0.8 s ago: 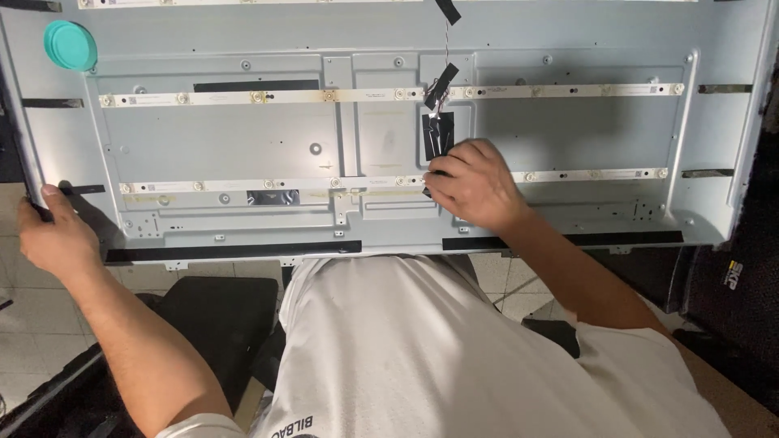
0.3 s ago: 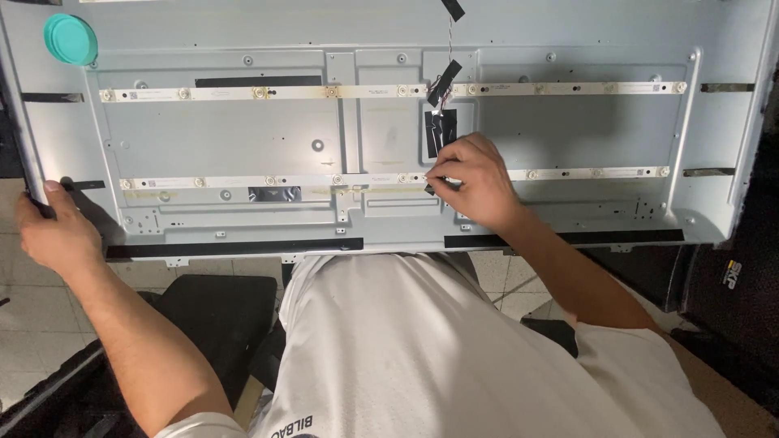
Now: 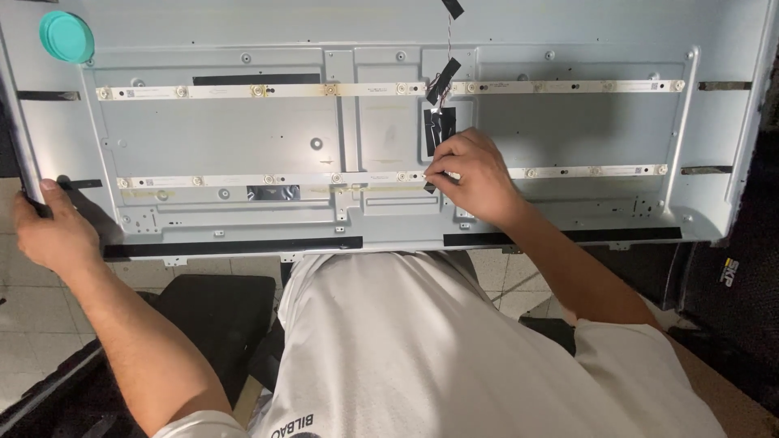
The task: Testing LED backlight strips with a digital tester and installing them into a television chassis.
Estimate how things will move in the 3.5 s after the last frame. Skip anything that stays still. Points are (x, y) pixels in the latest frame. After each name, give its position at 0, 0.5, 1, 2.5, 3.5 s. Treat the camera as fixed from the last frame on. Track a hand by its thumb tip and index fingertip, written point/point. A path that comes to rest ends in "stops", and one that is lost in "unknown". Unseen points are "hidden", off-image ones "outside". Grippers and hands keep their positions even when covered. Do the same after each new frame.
right hand: (426, 174)/(427, 173) (425, 177)/(427, 175) (425, 174)/(430, 176) outside outside

